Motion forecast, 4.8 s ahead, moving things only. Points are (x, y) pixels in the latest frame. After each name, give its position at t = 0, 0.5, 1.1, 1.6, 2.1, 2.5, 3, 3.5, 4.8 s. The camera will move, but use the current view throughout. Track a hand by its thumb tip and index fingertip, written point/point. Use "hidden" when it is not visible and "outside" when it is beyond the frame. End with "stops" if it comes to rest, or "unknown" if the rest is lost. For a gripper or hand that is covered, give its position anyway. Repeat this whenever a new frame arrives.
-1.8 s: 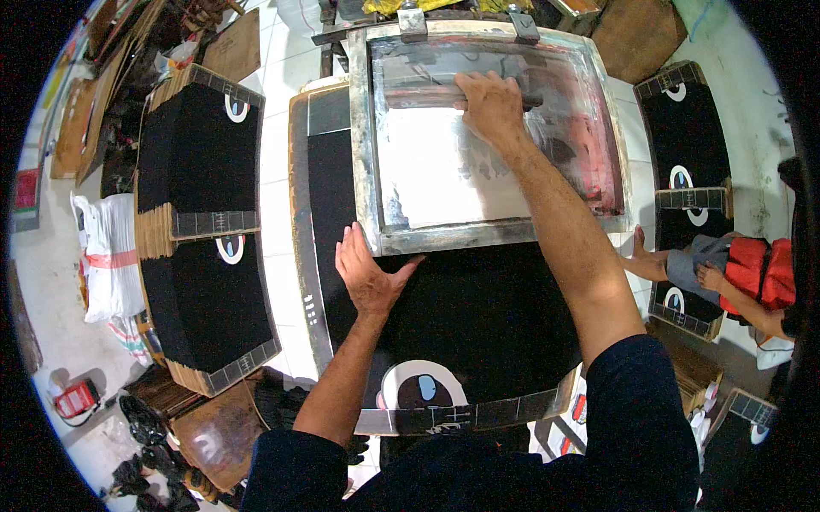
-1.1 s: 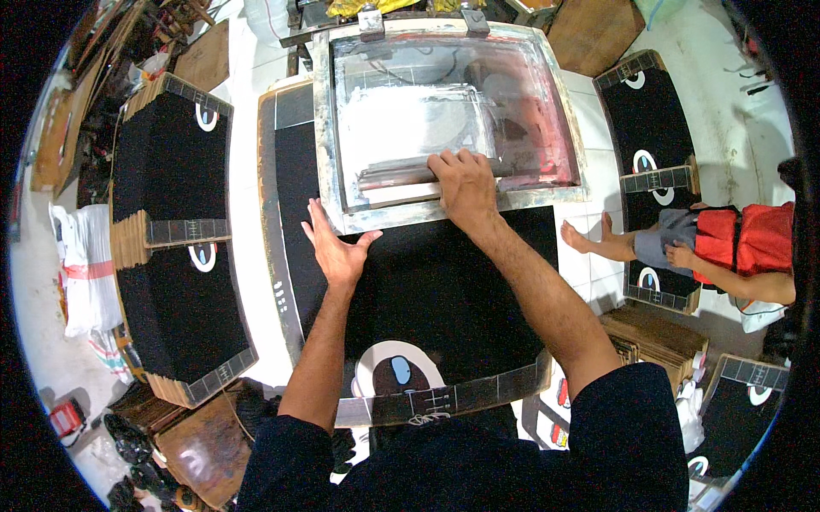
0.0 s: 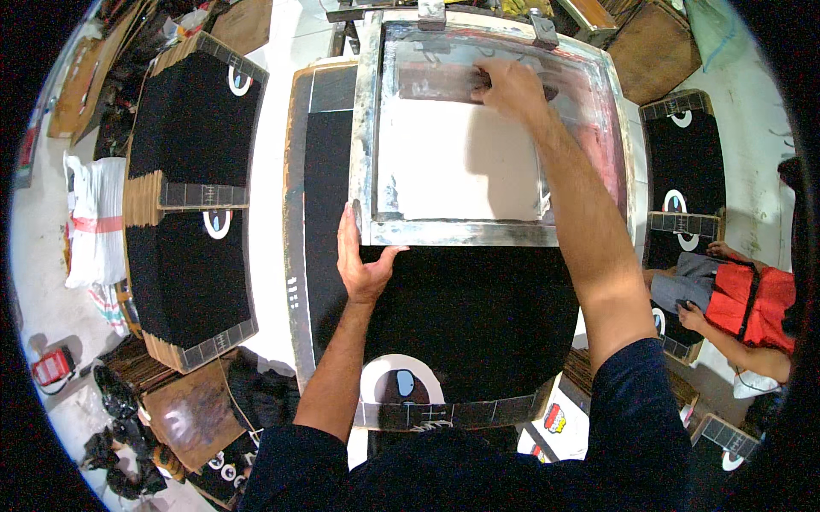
dark-handled squeegee: (474, 84) (482, 223) outside hidden hidden hidden hidden hidden hidden
hinged screen printing frame: (493, 131) (496, 134) (557, 39) outside outside outside outside outside outside
board with black printed shirt: hidden hidden hidden hidden (350, 277) (343, 269) (214, 305) (336, 289) (465, 273)
left hand: (404, 242)/(350, 209) (403, 238)/(353, 205) (343, 122)/(235, 62) (345, 359)/(349, 361) (349, 372)/(345, 365) (325, 377)/(324, 370) (195, 296)/(192, 295) (509, 449)/(514, 433) (314, 343)/(325, 355)
right hand: (474, 94)/(475, 70) (497, 236)/(488, 215) outside unknown

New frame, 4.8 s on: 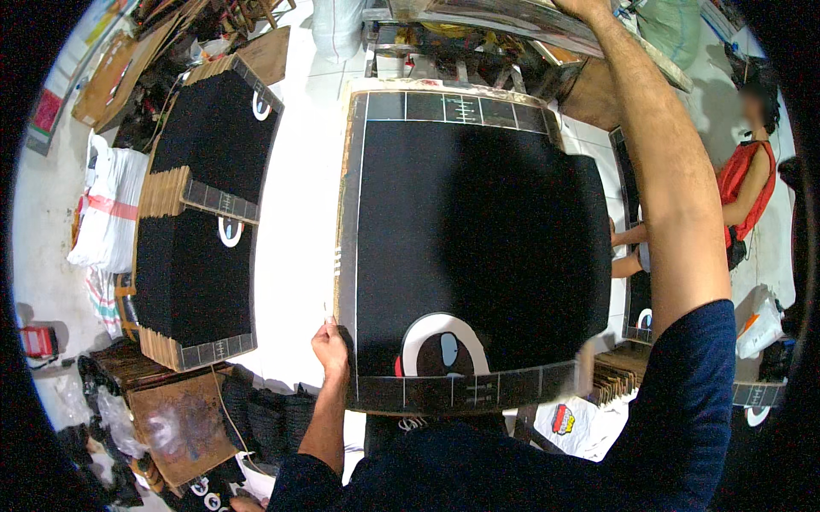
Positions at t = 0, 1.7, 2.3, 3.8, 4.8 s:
dark-handled squeegee: hidden hidden hidden (342, 180) (375, 211)
hinged screen printing frame: (538, 23) hidden (535, 72) (390, 117) (430, 161)
board with black printed shirt: (468, 250) (441, 247) (436, 293) stops
left hand: (331, 319)/(341, 332) (335, 326)/(305, 322) (371, 135)/(381, 128) (334, 191)/(350, 209) (382, 222)/(374, 206)
right hand: outside outside (497, 32)/(538, 23) (464, 277)/(460, 259) (488, 205)/(491, 198)

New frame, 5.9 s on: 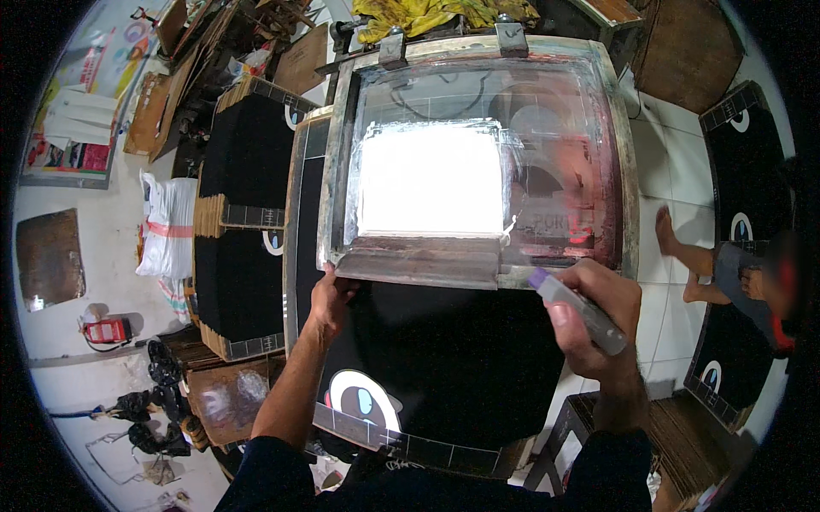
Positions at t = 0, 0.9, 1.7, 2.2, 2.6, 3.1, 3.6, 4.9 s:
dark-handled squeegee: (416, 261) (395, 268) (295, 247) (272, 250) (269, 247) (293, 247) (409, 256) (445, 209)
hinged screen printing frame: (477, 160) (473, 173) (388, 149) (354, 143) (352, 126) (411, 152) (483, 163) (451, 154)
small clear bottle with purple cap: (579, 311) (653, 361) (537, 263) (509, 265) hidden hidden hidden hidden
left hand: (326, 260)/(351, 264) (339, 277)/(342, 271) (277, 268)/(294, 272) (269, 251)/(280, 245) (261, 263)/(280, 266) (290, 279)/(293, 273) (333, 260)/(347, 257) (379, 275)/(334, 238)
right hand: (548, 310)/(558, 291) (648, 369)/(629, 350) (523, 275)/(524, 260) (489, 285)/(487, 265) (472, 262)/(469, 250) (504, 266)/(511, 252) (616, 274)/(624, 262) (447, 217)/(441, 203)

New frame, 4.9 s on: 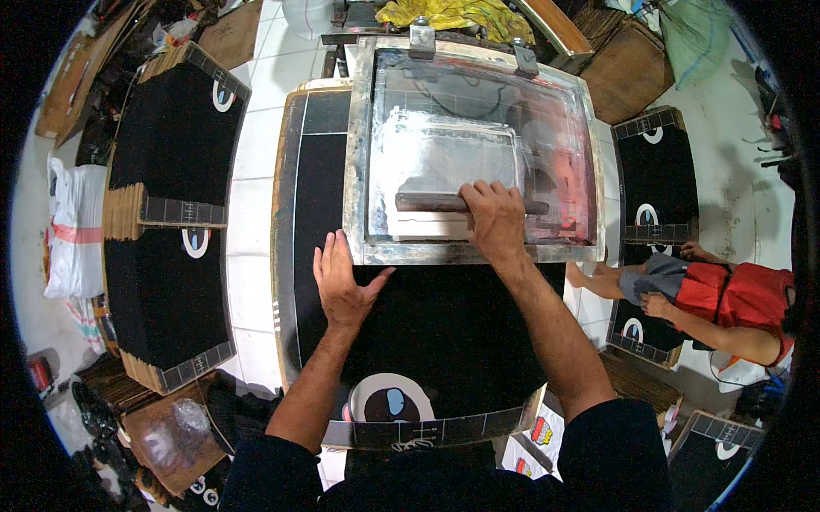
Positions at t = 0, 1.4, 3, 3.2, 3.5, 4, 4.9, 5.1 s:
dark-handled squeegee: (469, 202) (459, 224) (462, 226) (475, 201) (477, 202) (475, 187) (471, 194) (469, 227)
right hand: (470, 210)/(466, 197) (469, 240)/(466, 219) (474, 229)/(467, 215) (479, 212)/(473, 195) (480, 213)/(474, 195) (477, 196)/(471, 186) (470, 199)/(464, 186) (471, 228)/(464, 213)

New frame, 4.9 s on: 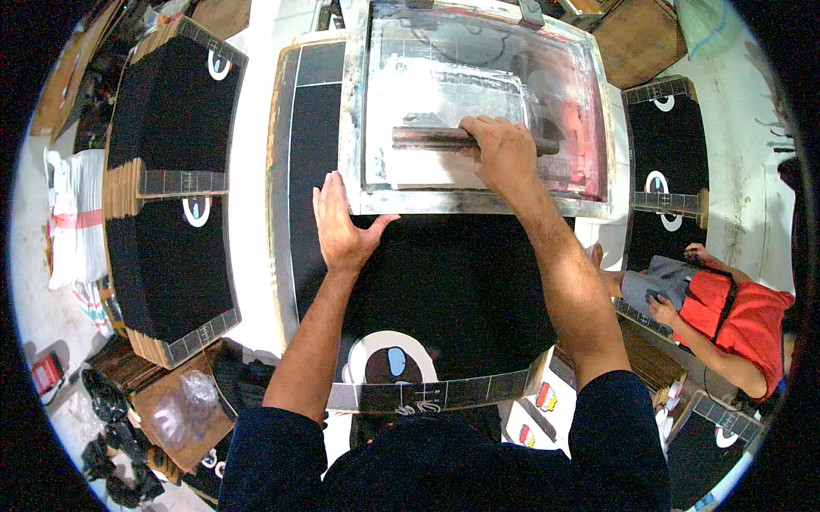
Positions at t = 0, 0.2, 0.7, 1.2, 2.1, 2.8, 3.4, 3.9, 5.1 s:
dark-handled squeegee: (474, 141) (472, 175) (472, 75) (466, 63) (467, 137) (464, 168) (470, 170) (468, 69) hidden
hinged screen printing frame: (479, 105) (479, 105) (477, 100) (477, 103) (476, 115) (485, 113) (477, 108) (477, 101) outside
left hand: (394, 215)/(337, 174) (395, 216)/(337, 174) (393, 216)/(335, 176) (393, 216)/(335, 176) (393, 216)/(334, 174) (394, 216)/(317, 176) (394, 218)/(319, 186) (395, 219)/(318, 188) (323, 330)/(321, 333)
right hand: (473, 146)/(467, 133) (475, 177)/(467, 161) (467, 82)/(463, 66) (464, 62)/(458, 49) (469, 138)/(463, 128) (480, 173)/(468, 156) (479, 173)/(479, 152) (466, 80)/(464, 56) unknown

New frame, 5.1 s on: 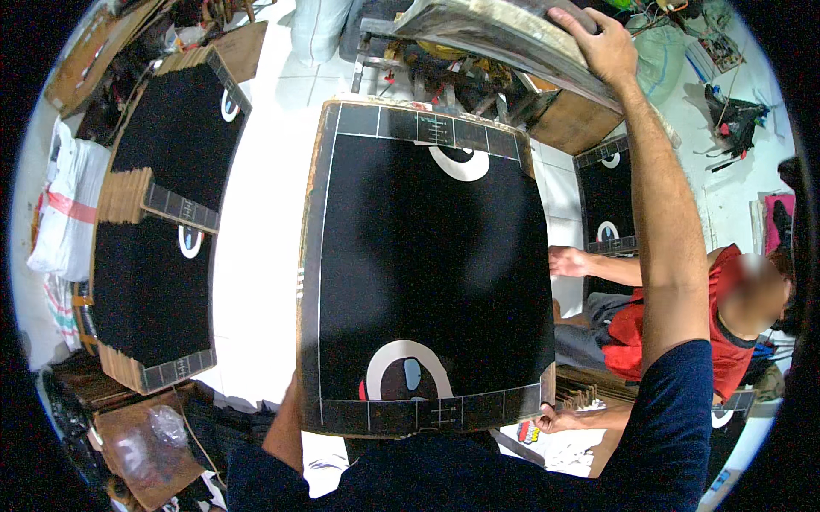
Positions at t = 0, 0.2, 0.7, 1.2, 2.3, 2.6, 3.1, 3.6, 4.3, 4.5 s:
dark-handled squeegee: (564, 13) (567, 4) outside outside outside (543, 8) hidden hidden hidden (541, 23)
hinged screen printing frame: (525, 45) (518, 40) (526, 34) (526, 40) (548, 51) (552, 53) (553, 67) (543, 60) (556, 54) (559, 65)
board with black printed shirt: hidden hidden hidden (244, 279) (386, 232) (384, 228) (452, 275) (423, 279) (422, 268) (429, 268)
left hand: (314, 367)/(311, 372) (327, 388)/(329, 391) (321, 400)/(314, 395) (190, 358)/(183, 353) (335, 316)/(313, 306) (232, 278)/(228, 291) (299, 354)/(306, 373) (321, 387)/(293, 385) (320, 373)/(286, 367) (332, 331)/(290, 317)
right hand: (553, 19)/(577, 17) (559, 11)/(588, 4) (565, 9)/(589, 2) (546, 2)/outside (528, 8)/outside (538, 16)/(567, 12) (545, 19)/(571, 29) (544, 9)/(570, 16) outside/(576, 4) (536, 26)/(561, 22)

